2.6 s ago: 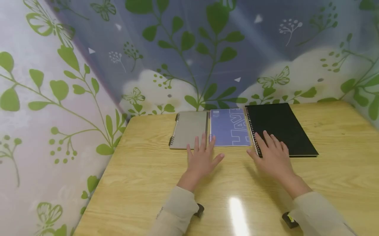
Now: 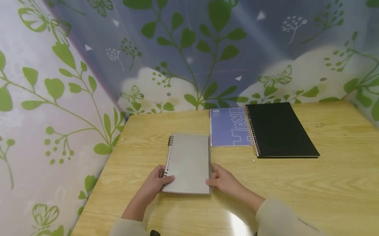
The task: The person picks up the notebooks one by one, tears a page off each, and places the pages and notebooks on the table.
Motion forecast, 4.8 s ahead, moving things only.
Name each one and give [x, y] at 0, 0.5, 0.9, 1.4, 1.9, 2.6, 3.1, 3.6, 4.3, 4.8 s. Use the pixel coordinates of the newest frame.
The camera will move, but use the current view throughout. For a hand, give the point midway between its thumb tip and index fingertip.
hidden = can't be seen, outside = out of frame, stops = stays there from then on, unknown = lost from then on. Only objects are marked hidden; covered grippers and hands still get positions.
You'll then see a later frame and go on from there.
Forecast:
gray spiral notebook: [188, 163] [190, 174] [191, 174] [187, 174] [172, 173] [171, 175] stops
left hand: [174, 171] [174, 181] [179, 170] [175, 158] [137, 170] [135, 184] [141, 170] [164, 159] unknown
right hand: [207, 168] [209, 178] [206, 172] [180, 166] [201, 154] [201, 154] [197, 148] [203, 159] stops

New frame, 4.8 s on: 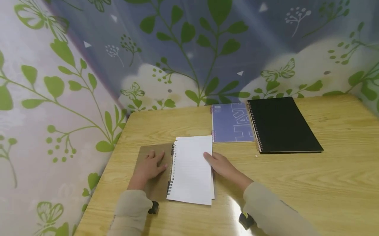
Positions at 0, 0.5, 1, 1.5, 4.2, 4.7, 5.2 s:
white lined page: [191, 169] [192, 171] [195, 170] [195, 170] hidden hidden [343, 124]
left hand: [166, 156] [166, 156] [167, 156] [167, 157] [140, 175] [140, 178] [144, 178]
right hand: [204, 156] [210, 180] [212, 181] [213, 181] unknown

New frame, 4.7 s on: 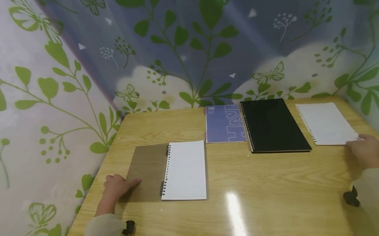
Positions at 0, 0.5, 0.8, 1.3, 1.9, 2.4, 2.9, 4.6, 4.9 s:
gray spiral notebook: [168, 171] [167, 171] [167, 171] [167, 170] [174, 167] [187, 168] [185, 168] [183, 166] [183, 166]
purple spiral notebook: [226, 123] [226, 123] [226, 123] [226, 123] [226, 123] [226, 123] [226, 123] [226, 119] [229, 146]
left hand: [134, 179] [138, 179] [140, 185] [137, 180] [141, 157] [184, 174] [186, 179] [212, 131] [212, 155]

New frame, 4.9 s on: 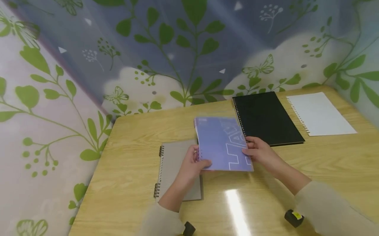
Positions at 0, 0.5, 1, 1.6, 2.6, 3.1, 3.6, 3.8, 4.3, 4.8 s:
purple spiral notebook: [223, 144] [228, 162] [228, 163] [226, 165] [205, 165] [205, 167] [206, 168] [206, 167] [205, 168] hidden
white lined page: hidden hidden hidden [231, 175] [231, 175] [224, 169] [223, 171] [222, 171] [222, 172] [218, 172]
left hand: [207, 153] [209, 173] [208, 175] [212, 145] [168, 166] [167, 166] [176, 157] [197, 153] [199, 154] unknown
right hand: [240, 142] [243, 159] [245, 160] [224, 146] [230, 140] [231, 143] [228, 141] [232, 139] [237, 149] [236, 154]

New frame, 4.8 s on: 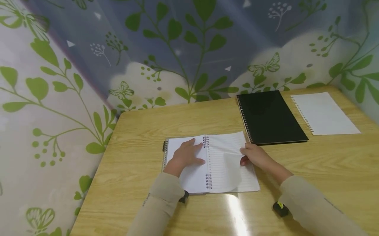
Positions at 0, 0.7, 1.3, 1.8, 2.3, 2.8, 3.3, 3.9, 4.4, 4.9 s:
white lined page: [230, 161] [233, 163] [235, 164] [237, 162] [237, 161] [241, 160] [250, 158] [257, 161] [262, 164] [235, 115]
right hand: [239, 151] [238, 151] [244, 174] [247, 174] [251, 174] [264, 171] [273, 156] unknown

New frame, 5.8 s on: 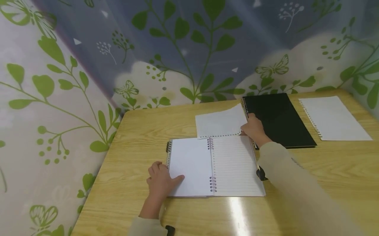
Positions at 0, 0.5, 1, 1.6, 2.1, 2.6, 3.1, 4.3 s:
purple spiral notebook: [212, 167] [212, 166] [212, 166] [211, 166] [226, 167] [234, 165] [238, 165] [240, 166]
white lined page: [221, 123] [214, 118] stops
left hand: [175, 170] [176, 172] [176, 170] [174, 155] [201, 146] [216, 155] [225, 167] [252, 138]
right hand: [244, 120] [236, 122] [217, 159] [214, 168] [218, 138] [228, 136] [252, 149] [302, 130]

